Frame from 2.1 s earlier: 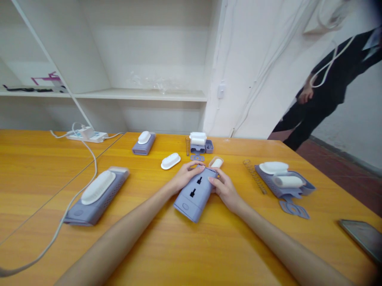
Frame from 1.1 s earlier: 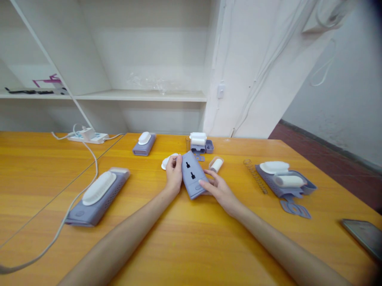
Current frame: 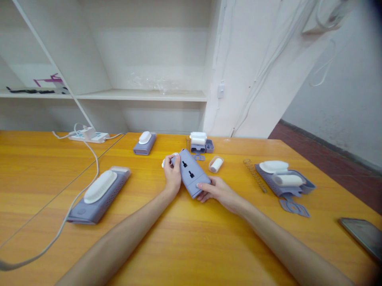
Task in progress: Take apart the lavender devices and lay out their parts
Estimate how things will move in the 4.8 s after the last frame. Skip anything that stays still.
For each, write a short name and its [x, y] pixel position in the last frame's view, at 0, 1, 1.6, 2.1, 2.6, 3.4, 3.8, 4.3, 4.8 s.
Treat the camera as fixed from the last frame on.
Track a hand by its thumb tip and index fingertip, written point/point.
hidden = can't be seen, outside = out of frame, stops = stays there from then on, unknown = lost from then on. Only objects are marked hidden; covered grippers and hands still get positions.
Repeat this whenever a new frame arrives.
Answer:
lavender device body with two keyhole slots: [189, 169] [190, 169] [189, 167] [190, 167] [192, 166] [194, 164] [195, 166] [195, 165] [180, 154]
lavender end cap: [199, 186] [201, 187] [200, 184] [202, 183] [204, 183] [204, 182] [205, 182] [204, 181] [196, 197]
left hand: [178, 157]/[179, 158] [182, 156]/[179, 156] [190, 159]/[179, 155] [190, 158]/[182, 154] [192, 156]/[183, 153] [192, 153]/[184, 152] [191, 155]/[186, 155] [191, 154]/[188, 155] [173, 143]/[171, 147]
right hand: [198, 185]/[196, 185] [201, 185]/[198, 183] [198, 183]/[199, 186] [200, 184]/[200, 184] [202, 182]/[202, 184] [203, 180]/[204, 181] [205, 179]/[207, 180] [204, 179]/[206, 180] [194, 197]/[197, 195]

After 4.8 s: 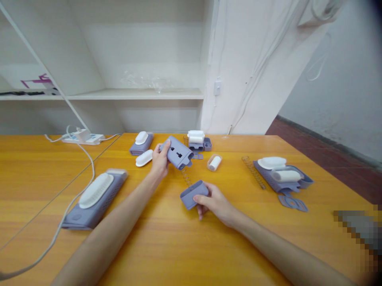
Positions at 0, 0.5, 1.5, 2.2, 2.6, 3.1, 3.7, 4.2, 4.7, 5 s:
lavender device body with two keyhole slots: [177, 153] [175, 153] [178, 156] stops
lavender end cap: [195, 195] [213, 172] [219, 168] [218, 168] [218, 168] [212, 170] [206, 172] [206, 180] [204, 177] [204, 176]
long metal spring: [186, 178] [198, 164] [228, 145] [217, 145] [223, 144] [198, 158] hidden hidden hidden hidden
flat lavender spring plate: hidden hidden [236, 131] [216, 130] [227, 130] [187, 149] [175, 154] [173, 151] [161, 161] [167, 153]
left hand: [170, 141]/[167, 146] [167, 145]/[166, 150] [169, 148]/[166, 157] [171, 152]/[169, 158] [171, 152]/[167, 152] [190, 170]/[205, 166] [191, 169]/[197, 164] [185, 163]/[190, 160] [184, 165]/[188, 161] [186, 167]/[192, 166]
right hand: [192, 196]/[195, 193] [212, 171]/[215, 166] [219, 169]/[224, 166] [217, 169]/[223, 164] [216, 170]/[222, 165] [208, 175]/[214, 166] [206, 178]/[208, 166] [205, 186]/[202, 169] [206, 182]/[206, 170] [205, 183]/[204, 170]

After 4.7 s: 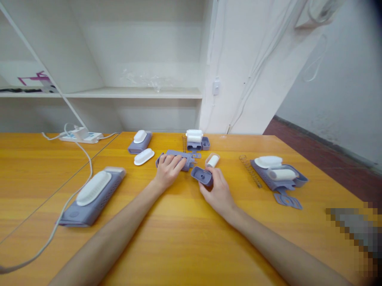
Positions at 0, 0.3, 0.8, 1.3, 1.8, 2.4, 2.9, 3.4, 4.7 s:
long metal spring: hidden hidden [195, 191] [189, 183] [188, 187] [180, 180] [186, 187] [183, 184] hidden
flat lavender spring plate: [160, 160] [166, 153] [201, 155] [203, 166] [204, 167] [198, 163] [203, 169] stops
left hand: [183, 165]/[187, 161] [185, 167]/[190, 166] [195, 181]/[201, 180] [195, 178]/[195, 176] [195, 178]/[200, 172] [193, 172]/[190, 174] [198, 179]/[199, 172] [197, 177]/[195, 170] [196, 171]/[186, 164]
right hand: [204, 182]/[204, 170] [203, 182]/[203, 170] [208, 183]/[209, 162] [210, 174]/[208, 166] [212, 173]/[210, 167] [210, 174]/[208, 174] [211, 173]/[209, 166] [211, 174]/[207, 172] [203, 185]/[202, 168]

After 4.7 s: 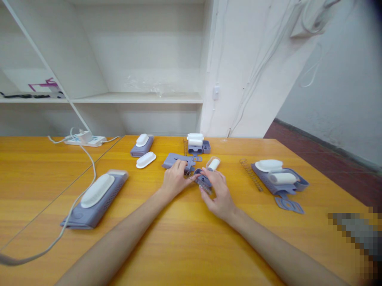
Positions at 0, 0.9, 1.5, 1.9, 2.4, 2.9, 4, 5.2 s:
lavender device body with two keyhole slots: [178, 160] [178, 160] [178, 160] [178, 160] [178, 160] [175, 159] [199, 167] [211, 167]
left hand: [197, 174]/[187, 167] [187, 169]/[189, 163] [189, 169]/[189, 164] [192, 170]/[189, 162] [190, 171]/[190, 163] [185, 172]/[189, 163] [197, 183]/[204, 181] [212, 213]/[209, 205]
right hand: [203, 188]/[203, 171] [203, 185]/[198, 180] [203, 184]/[199, 181] [203, 184]/[199, 180] [204, 183]/[200, 178] [205, 183]/[201, 176] [203, 187]/[202, 170] [219, 176]/[220, 161]

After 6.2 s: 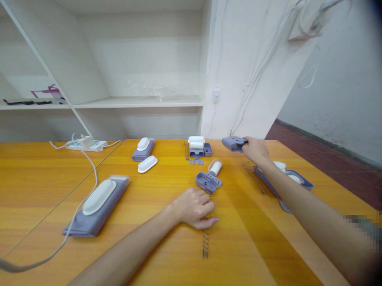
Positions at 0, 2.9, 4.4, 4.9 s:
lavender device body with two keyhole slots: [235, 144] [244, 148] stops
left hand: [217, 221]/[206, 211] [215, 217]/[205, 208] [211, 207]/[208, 203] [209, 214]/[213, 195]
right hand: [244, 146]/[242, 141] [239, 146]/[242, 143] [149, 178]/[142, 166] [155, 170]/[152, 165]

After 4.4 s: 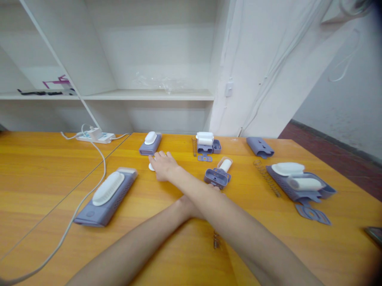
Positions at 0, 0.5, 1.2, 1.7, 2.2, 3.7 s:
white oval brush piece: [154, 165] [161, 158] [175, 158] [247, 131] hidden [255, 138]
left hand: [222, 206]/[218, 202] [221, 213]/[225, 194] [226, 209]/[221, 201] stops
right hand: [157, 172]/[150, 160] [163, 165]/[160, 160] [183, 159]/[179, 159] [246, 135]/[251, 132] unknown

